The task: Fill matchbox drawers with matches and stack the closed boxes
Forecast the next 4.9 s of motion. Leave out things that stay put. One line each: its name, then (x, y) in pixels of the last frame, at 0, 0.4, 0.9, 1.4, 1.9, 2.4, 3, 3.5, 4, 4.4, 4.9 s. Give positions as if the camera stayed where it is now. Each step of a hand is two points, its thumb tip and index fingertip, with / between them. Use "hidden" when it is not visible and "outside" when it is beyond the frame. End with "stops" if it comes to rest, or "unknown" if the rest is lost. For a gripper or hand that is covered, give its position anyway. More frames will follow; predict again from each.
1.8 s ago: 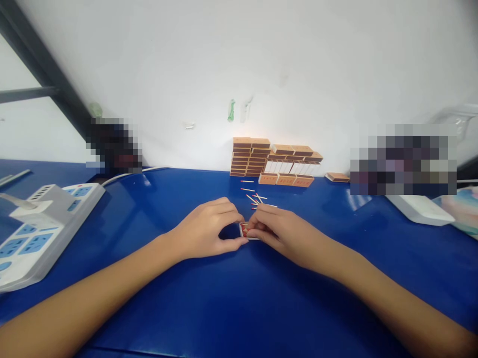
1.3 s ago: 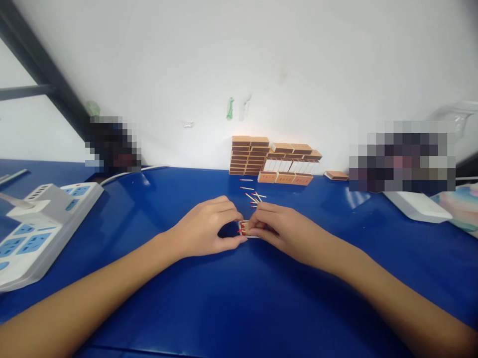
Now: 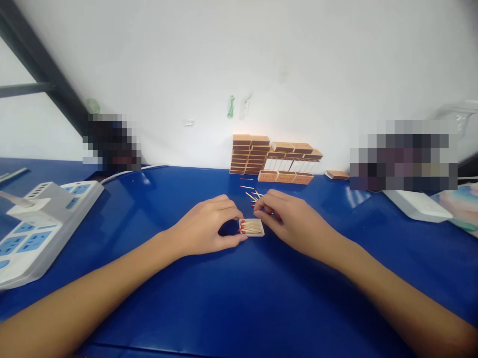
red-tipped match: hidden hidden hidden hidden hidden hidden hidden (266, 196) (257, 211) (251, 225) hidden
right hand: (259, 213)/(259, 217) (248, 228)/(250, 232) (248, 230)/(251, 236) (252, 227)/(253, 232) (268, 210)/(271, 210) (266, 208)/(273, 212) (271, 204)/(275, 210) (277, 195)/(280, 199) (263, 210)/(266, 215) (256, 224)/(258, 229) (257, 224)/(260, 231)

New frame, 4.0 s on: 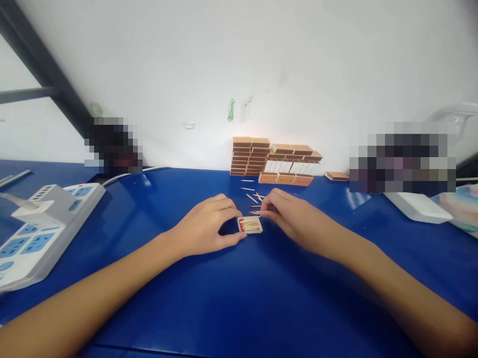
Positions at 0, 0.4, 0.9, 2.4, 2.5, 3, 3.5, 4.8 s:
red-tipped match: (257, 212) (251, 226) hidden hidden hidden hidden hidden hidden
red-tipped match: (261, 216) (261, 216) (261, 216) (261, 216) (261, 216) (261, 216) (259, 217) (250, 227)
right hand: (264, 211)/(266, 216) (256, 225)/(259, 230) (257, 225)/(260, 232) (251, 228)/(253, 232) (251, 228)/(253, 231) (273, 207)/(275, 210) (265, 212)/(269, 218) (254, 224)/(259, 231)

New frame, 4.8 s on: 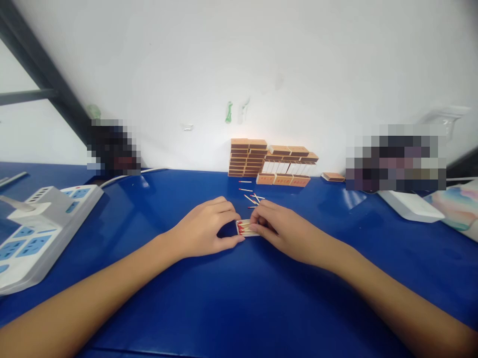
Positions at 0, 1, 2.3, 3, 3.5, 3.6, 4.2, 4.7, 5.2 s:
red-tipped match: (253, 208) (253, 208) (254, 207) (247, 217) hidden hidden hidden hidden hidden
pair of red-tipped matches: (257, 198) (257, 198) (257, 198) (257, 198) (257, 198) (257, 198) (256, 198) (255, 199) (246, 219)
right hand: (253, 224)/(257, 231) (254, 225)/(260, 232) (262, 207)/(259, 208) (256, 216)/(258, 221) (261, 203)/(263, 207) (263, 196)/(269, 200) (261, 197)/(264, 196) (263, 197)/(264, 201) (254, 217)/(253, 222)

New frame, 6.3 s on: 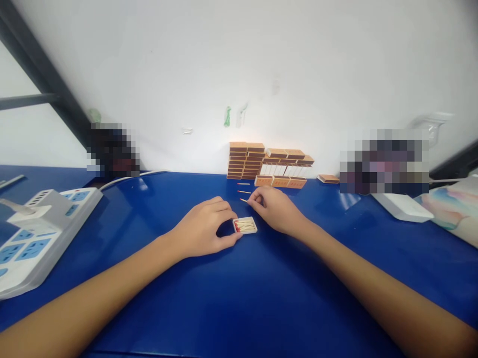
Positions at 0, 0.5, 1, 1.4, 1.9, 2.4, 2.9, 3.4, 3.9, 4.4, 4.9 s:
red-tipped match: (245, 201) (242, 220) hidden hidden hidden hidden hidden hidden hidden hidden hidden
pair of red-tipped matches: (243, 188) (243, 188) (243, 188) (243, 188) (243, 188) (243, 188) (243, 186) (241, 218) hidden hidden hidden
right hand: (250, 200)/(253, 205) (247, 218)/(251, 224) (246, 222)/(250, 227) (248, 220)/(250, 225) (248, 217)/(251, 222) (245, 190)/(246, 191) (242, 186)/(245, 188) (248, 219)/(249, 221) (250, 225)/(250, 225) (251, 225)/(254, 228) (252, 224)/(254, 228)

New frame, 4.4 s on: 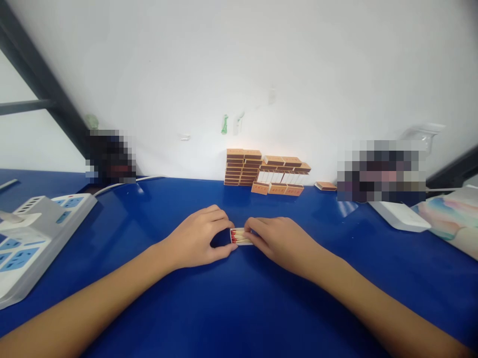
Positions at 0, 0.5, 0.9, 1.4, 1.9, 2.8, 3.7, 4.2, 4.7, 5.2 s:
matchbox drawer with matches: (241, 237) (241, 236) (241, 236) (242, 237) (242, 236) (241, 235) (238, 227) stops
orange matchbox sleeve: (326, 186) (326, 186) (326, 186) (326, 186) (326, 186) (322, 185) (284, 210) (278, 214) hidden hidden
left hand: (236, 246)/(235, 236) (237, 245)/(235, 236) (237, 246)/(235, 235) (236, 246)/(236, 234) (236, 247)/(237, 233) (236, 245)/(236, 232) (233, 236)/(233, 226) stops
right hand: (248, 234)/(251, 237) (248, 233)/(251, 237) (248, 233)/(253, 239) (248, 231)/(250, 237) (318, 182)/(324, 182) (313, 184)/(329, 189) (274, 215)/(293, 212) (268, 193)/(271, 189) (264, 193)/(261, 186) (266, 190)/(265, 183)

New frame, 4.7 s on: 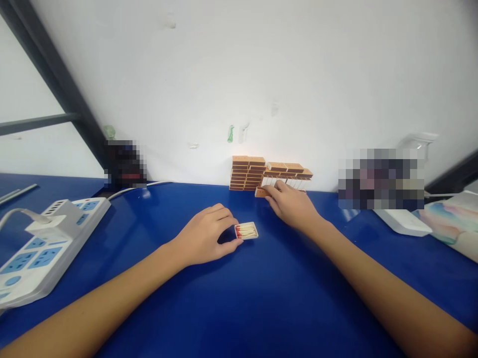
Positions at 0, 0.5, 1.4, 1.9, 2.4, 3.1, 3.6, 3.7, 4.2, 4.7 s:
matchbox drawer with matches: (246, 231) (246, 231) (246, 231) (243, 229) (243, 228) (243, 223) (245, 223) (244, 223) (243, 220) (243, 218)
orange matchbox sleeve: hidden hidden hidden (288, 215) (288, 218) (266, 218) (264, 217) stops
left hand: (243, 239)/(241, 229) (242, 240)/(241, 231) (242, 240)/(241, 230) (239, 236)/(239, 227) (238, 236)/(237, 225) (237, 232)/(238, 219) (237, 231)/(240, 216) (237, 230)/(240, 216) stops
right hand: (268, 197)/(265, 190) (270, 195)/(268, 188) (269, 205)/(270, 201) (282, 213)/(287, 212) (285, 228)/(285, 217) (269, 227)/(269, 215) (267, 227)/(266, 214) (267, 227)/(266, 214) (266, 228)/(265, 215) (262, 227)/(261, 214)

